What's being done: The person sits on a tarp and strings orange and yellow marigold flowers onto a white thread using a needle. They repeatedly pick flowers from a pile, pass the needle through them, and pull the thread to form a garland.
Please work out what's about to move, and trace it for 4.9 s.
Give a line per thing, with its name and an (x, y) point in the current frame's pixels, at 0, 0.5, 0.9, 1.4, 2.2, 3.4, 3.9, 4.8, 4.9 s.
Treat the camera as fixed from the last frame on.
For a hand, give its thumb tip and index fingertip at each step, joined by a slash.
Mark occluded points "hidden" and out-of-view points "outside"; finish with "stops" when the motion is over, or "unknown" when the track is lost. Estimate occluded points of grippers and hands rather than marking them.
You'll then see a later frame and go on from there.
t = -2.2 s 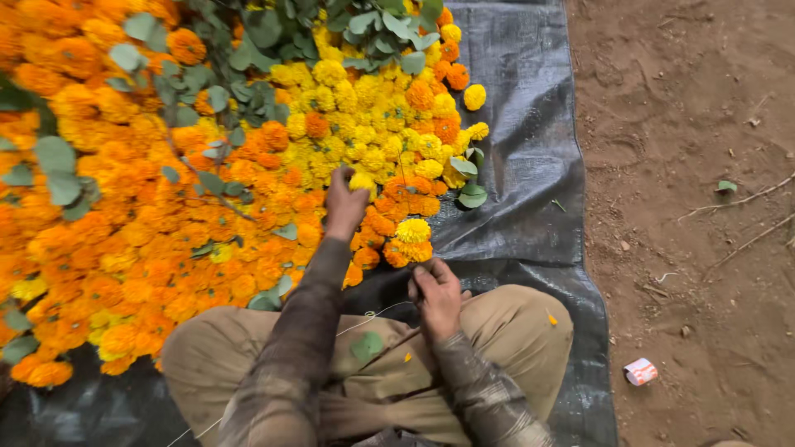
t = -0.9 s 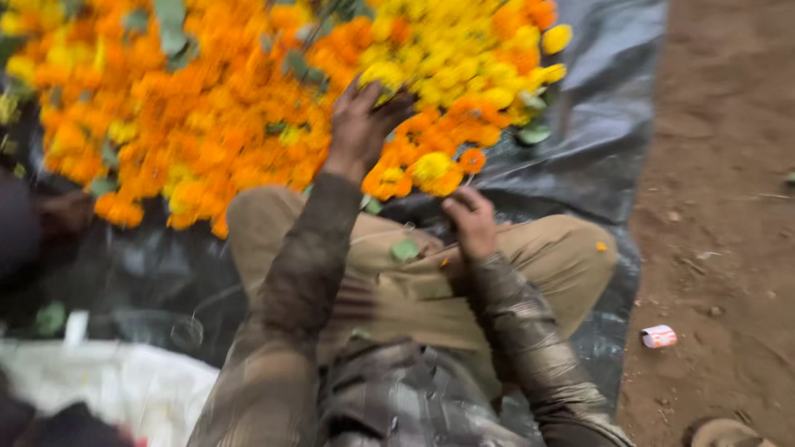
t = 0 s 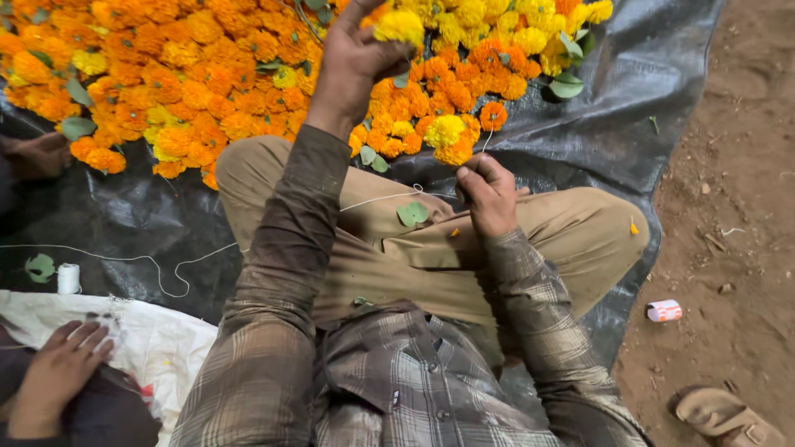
marigold garland on white thread: (450, 139) (470, 119) (479, 117) (452, 133) (455, 131) (459, 124) (459, 117) (440, 129) (441, 129)
long threaded needle: (438, 48) (458, 46) (473, 45) (421, 62) (413, 56) (443, 31) (438, 32) (409, 62) (411, 67)
yellow marigold: (399, 29) (470, 95) (480, 96) (447, 114) (448, 111) (458, 110) (458, 106) (438, 118) (439, 119)
yellow marigold: hidden (458, 29) (454, 7) (400, 10) (393, 14) (452, 85) (451, 82) (426, 99) (427, 99)
yellow marigold: hidden hidden hidden hidden hidden hidden (416, 0) (394, 27) (402, 35)
left hand: (406, 47)/outside (475, 30)/outside outside (396, 25)/outside (387, 27)/outside (491, 24)/outside (402, 5)/outside (389, 40)/(377, 9) (398, 54)/(390, 23)
right hand: (462, 170)/(460, 179) (473, 158)/(472, 166) (480, 154)/(476, 159) (467, 169)/(464, 176) (472, 166)/(465, 171) (468, 163)/(464, 176) (471, 165)/(466, 169) (461, 173)/(460, 183) (462, 174)/(460, 183)

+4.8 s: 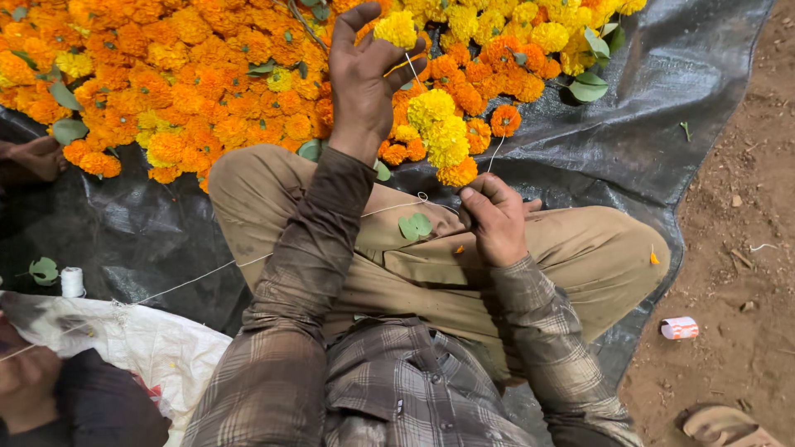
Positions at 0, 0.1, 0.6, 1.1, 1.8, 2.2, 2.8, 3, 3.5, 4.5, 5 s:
marigold garland on white thread: (446, 142) (447, 142) (437, 134) (511, 114) (439, 139) (464, 122) (448, 121) (446, 123) (448, 116) (464, 113) (459, 117)
long threaded needle: (412, 68) (415, 74) hidden hidden (402, 61) (438, 32) (424, 46) (422, 51) (427, 43) hidden hidden
yellow marigold: (396, 30) (405, 39) (420, 79) (521, 62) (423, 103) (453, 82) (435, 85) (432, 87) (436, 79) (455, 74) (451, 77)
orange marigold: hidden hidden hidden hidden (376, 28) (385, 67) hidden hidden hidden hidden hidden
green leaves: hidden hidden hidden hidden hidden hidden outside outside (334, 27) (372, 92) (372, 81)
left hand: (391, 46)/(377, 9) (401, 61)/(392, 24) (418, 97)/(418, 61) (503, 53)/(498, 12) (370, 51)/(363, 9) (382, 53)/(362, 31) outside outside (339, 27)/(341, 16) (359, 97)/(374, 63) (372, 92)/(372, 70)
right hand: (468, 190)/(466, 200) (468, 191)/(467, 201) (455, 194)/(447, 198) (503, 168)/(496, 162) (462, 191)/(458, 196) (479, 181)/(471, 180) (465, 176)/(457, 178) (464, 175)/(456, 178) (465, 172)/(457, 174) (477, 176)/(468, 177) (474, 178)/(467, 181)

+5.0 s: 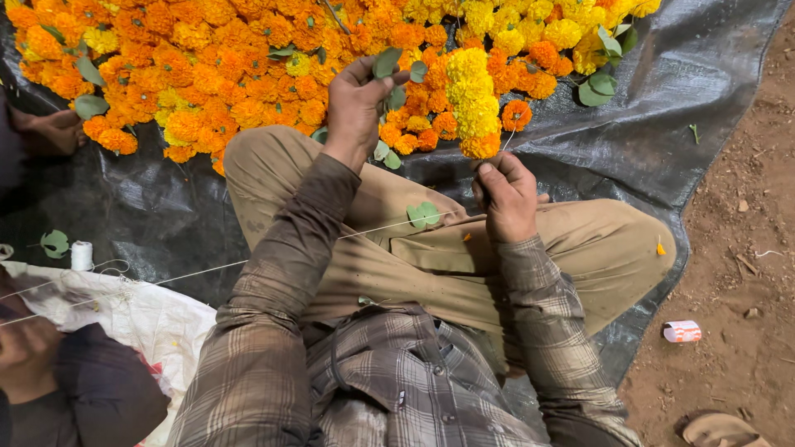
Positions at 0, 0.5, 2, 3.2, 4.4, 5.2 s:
marigold garland on white thread: (473, 104) (474, 104) (446, 123) (456, 118) (440, 126) (452, 122)
long threaded needle: hidden hidden hidden (439, 29) (396, 40) hidden
yellow marigold: (467, 65) (468, 65) (432, 90) (450, 83) (426, 94) (443, 92)
green leaves: (389, 68) (384, 78) (413, 35) (448, 64) (423, 77) hidden
orange marigold: hidden hidden hidden (428, 42) hidden (439, 60)
left hand: (388, 79)/(390, 57) (376, 77)/(385, 54) (400, 43)/(398, 40) (416, 49)/(415, 26) (359, 6)/outside (426, 71)/(435, 49)
right hand: (485, 165)/(478, 168) (487, 167)/(478, 168) (470, 177)/(469, 189) (474, 183)/(467, 180) (468, 182)/(472, 195) (466, 185)/(469, 197)

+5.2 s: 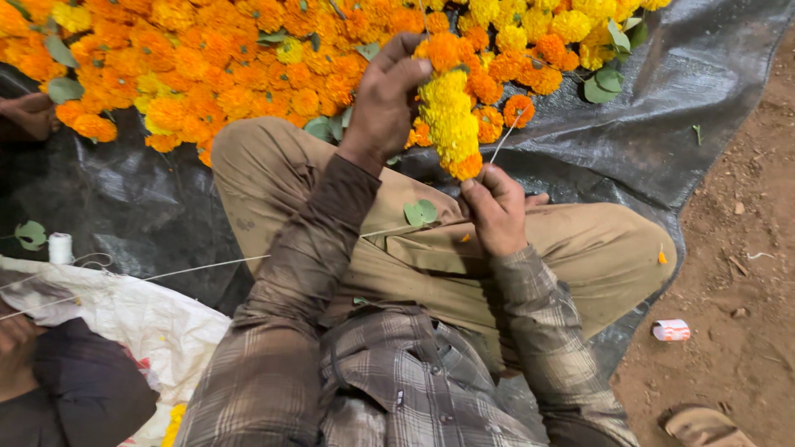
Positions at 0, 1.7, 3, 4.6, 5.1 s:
marigold garland on white thread: (452, 119) (387, 240) (113, 271) hidden hidden
orange marigold: (441, 53) (422, 201) hidden hidden hidden
left hand: (427, 65)/(436, 41) (422, 212)/(440, 185) (202, 245)/(181, 203) unknown

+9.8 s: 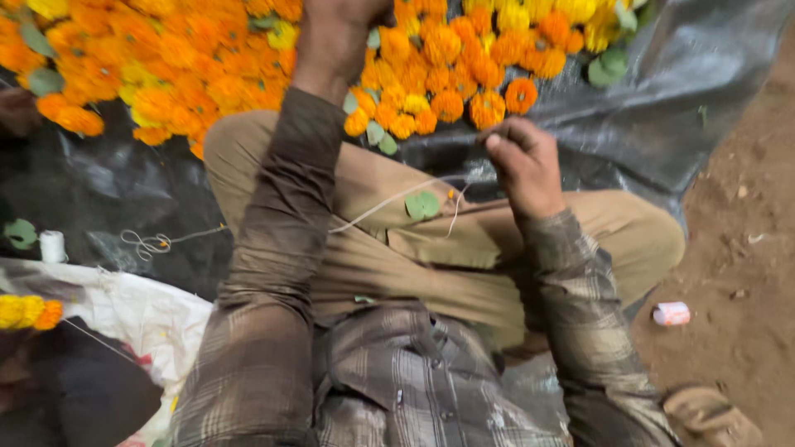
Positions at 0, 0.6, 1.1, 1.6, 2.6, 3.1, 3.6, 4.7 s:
long threaded needle: hidden hidden hidden hidden (410, 22) (439, 67) hidden hidden
yellow marigold: hidden (599, 51) (609, 48) (483, 102) (474, 107) (465, 110) (585, 55) (480, 110)
yellow marigold: hidden hidden (510, 24) outside outside (433, 33) (594, 26) (471, 90)
left hand: outside (417, 65)/(414, 55) (511, 21)/(519, 4) outside outside (432, 46)/(438, 23) (489, 9)/outside outside
right hand: (489, 138)/(482, 140) (585, 97)/(577, 96) (597, 90)/(583, 91) (495, 134)/(489, 137) (488, 137)/(482, 139) (481, 144)/(480, 147) (574, 87)/(564, 90) (493, 133)/(490, 135)

